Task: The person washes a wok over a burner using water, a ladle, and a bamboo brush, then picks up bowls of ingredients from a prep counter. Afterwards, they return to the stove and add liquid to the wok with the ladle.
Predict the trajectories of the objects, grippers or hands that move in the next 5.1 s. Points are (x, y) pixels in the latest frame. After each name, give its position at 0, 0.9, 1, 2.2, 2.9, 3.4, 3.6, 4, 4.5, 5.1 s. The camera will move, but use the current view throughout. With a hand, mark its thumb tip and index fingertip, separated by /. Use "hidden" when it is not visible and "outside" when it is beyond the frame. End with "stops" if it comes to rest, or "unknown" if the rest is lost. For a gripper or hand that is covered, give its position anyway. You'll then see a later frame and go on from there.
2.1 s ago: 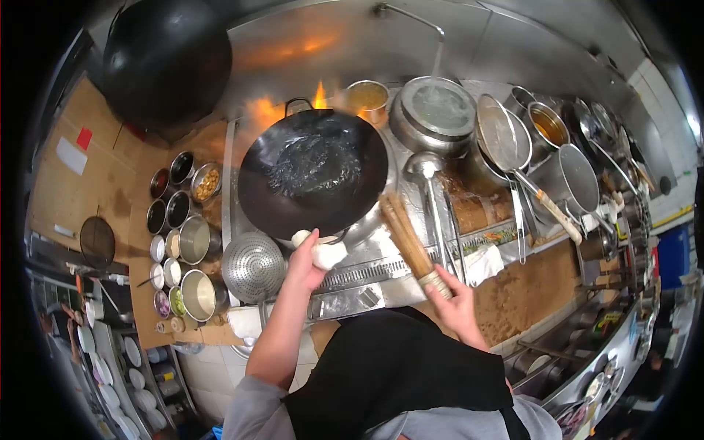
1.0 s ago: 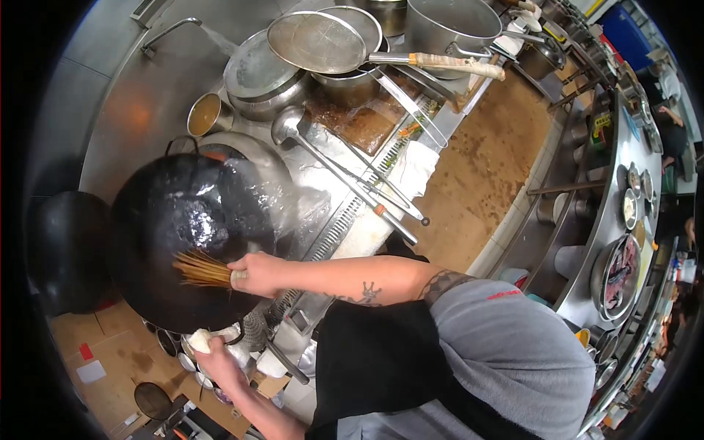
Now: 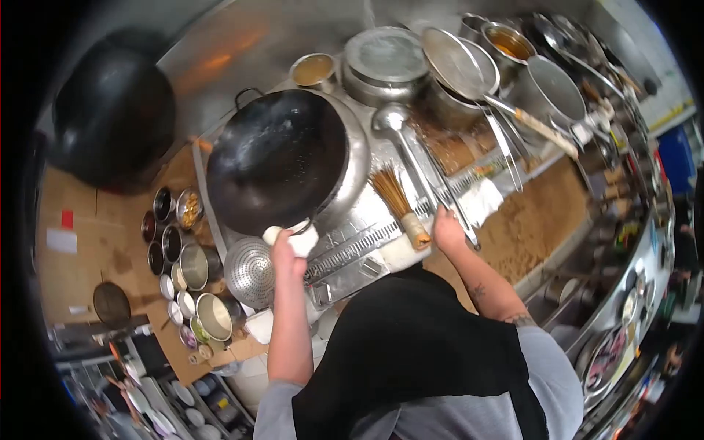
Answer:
long steel ladle: (411, 159) (391, 59) (386, 58) (411, 66) (382, 75) (338, 137) (363, 124) (417, 176) (419, 182) (419, 182)
white cloth: (295, 238) (315, 231) (316, 231) (335, 275) (339, 283) (336, 287) stops
left hand: (290, 229)/(291, 225) (298, 223)/(302, 220) (299, 223)/(303, 220) (334, 279)/(324, 266) (339, 299)/(309, 286) (331, 313)/(306, 296) (329, 319)/(310, 302) (374, 319)/(374, 304) (498, 296)/(501, 287) (591, 272)/(589, 268)
right hand: (441, 224)/(444, 208) (386, 53)/(394, 53) (387, 51)/(393, 51) (407, 107)/(410, 103) (398, 78)/(391, 83) (364, 203)/(358, 183) (396, 219)/(400, 187) (438, 242)/(442, 225) (603, 257)/(602, 252) (638, 311)/(639, 306)

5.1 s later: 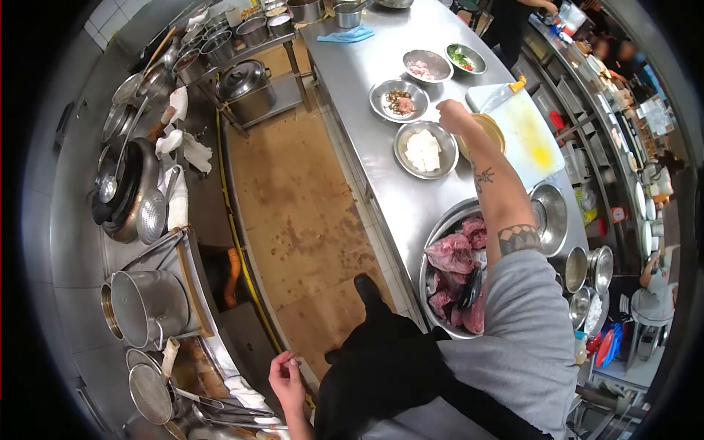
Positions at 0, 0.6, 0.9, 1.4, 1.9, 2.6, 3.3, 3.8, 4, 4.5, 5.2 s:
long steel ladle: (225, 420) (225, 420) (225, 420) (225, 420) (220, 427) outside outside outside outside outside outside
steel bowl of tofu cubes: (426, 150) (394, 177) (314, 281) outside outside outside stops
left hand: (292, 360)/(290, 354) (312, 336)/(311, 330) (293, 363)/(294, 355) outside outside outside outside outside outside outside outside
right hand: (443, 117)/(437, 109) (409, 155)/(401, 142) (316, 252)/(306, 250) outside (271, 438)/(263, 433) outside outside outside outside outside outside

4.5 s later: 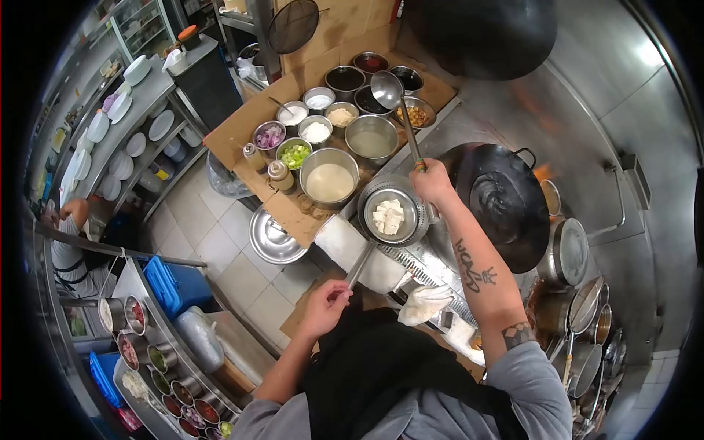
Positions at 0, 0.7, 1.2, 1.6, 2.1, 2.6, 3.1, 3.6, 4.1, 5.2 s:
long steel ladle: (406, 125) (432, 128) (537, 244) (582, 293) (588, 255) (582, 256) (601, 259) (602, 251) (579, 265) (585, 260)
left hand: (347, 294)/(349, 288) (353, 284)/(353, 276) (394, 287)/(395, 280) (441, 324)/(442, 318) (441, 360)/(442, 353) (439, 317)/(440, 310) (448, 318)/(450, 311) (442, 323)/(442, 314) (435, 324)/(436, 319) (423, 328)/(425, 321)
right hand: (415, 175)/(416, 174) (452, 166)/(447, 163) (521, 309)/(524, 294) (542, 327)/(552, 319) (593, 249)/(596, 250) (577, 260)/(576, 262) (585, 267)/(582, 269) (605, 238)/(608, 243) (569, 269)/(569, 269) (581, 258)/(584, 263)

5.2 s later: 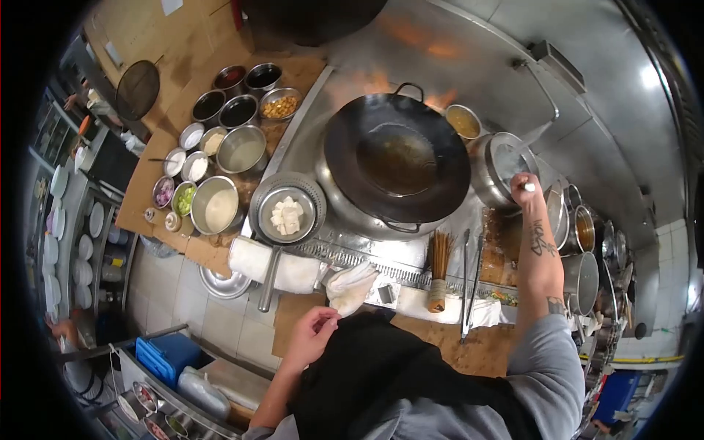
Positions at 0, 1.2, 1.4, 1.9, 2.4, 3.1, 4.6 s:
long steel ladle: (521, 174) (484, 253) (471, 257) (464, 269) stops
left hand: (334, 322)/(335, 314) (369, 340)/(376, 333) (412, 363)/(419, 359) outside outside outside outside
right hand: (520, 172)/(526, 176) (455, 326)/(473, 309) (451, 323)/(465, 313) outside outside outside outside

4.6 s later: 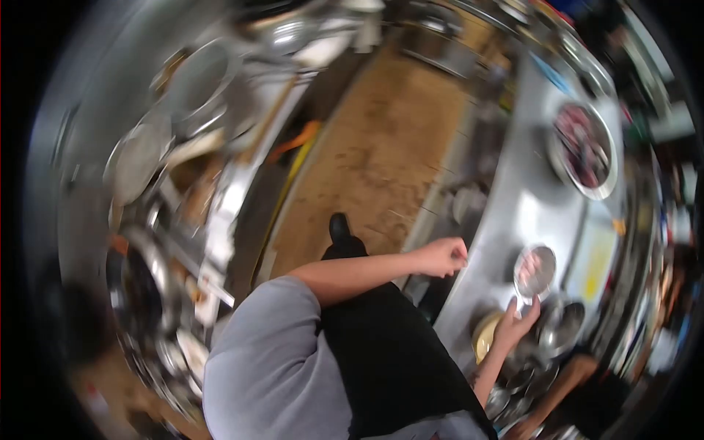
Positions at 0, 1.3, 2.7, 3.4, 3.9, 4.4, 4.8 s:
long steel ladle: (189, 261) (189, 261) (171, 257) (123, 274) (135, 352) (131, 351) (129, 355)
left hand: (467, 264)/(463, 260) (166, 406)/(163, 397) (167, 409)/(166, 405) (153, 422)/(154, 419) (181, 406)/(181, 400) stops
right hand: (514, 300)/(534, 294) (195, 331)/(181, 319) (217, 305)/(207, 286) (175, 332)/(169, 320) (148, 363)/(143, 356) (145, 366)/(143, 359) (139, 369)/(139, 367)

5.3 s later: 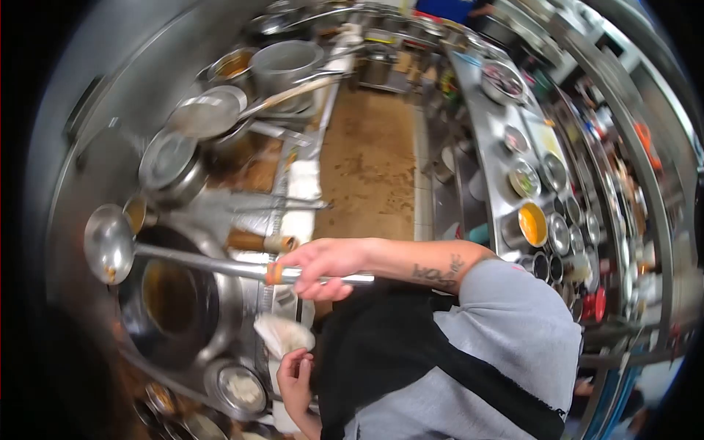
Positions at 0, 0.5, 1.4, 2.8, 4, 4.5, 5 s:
long steel ladle: (192, 261) (566, 139) (555, 192) (201, 254) (146, 179) (154, 187) (158, 173)
left hand: (307, 360)/(304, 350) (427, 240)/(425, 237) (481, 226)/(480, 226) (339, 295)/(337, 290) (314, 366)/(315, 365) (310, 368)/(309, 367) (304, 360)/(301, 359)
right hand: (301, 294)/(269, 288) (536, 218)/(533, 205) (541, 266)/(546, 255) (371, 234)/(353, 226) (225, 189)/(214, 177) (191, 168)/(193, 166) (223, 173)/(217, 166)

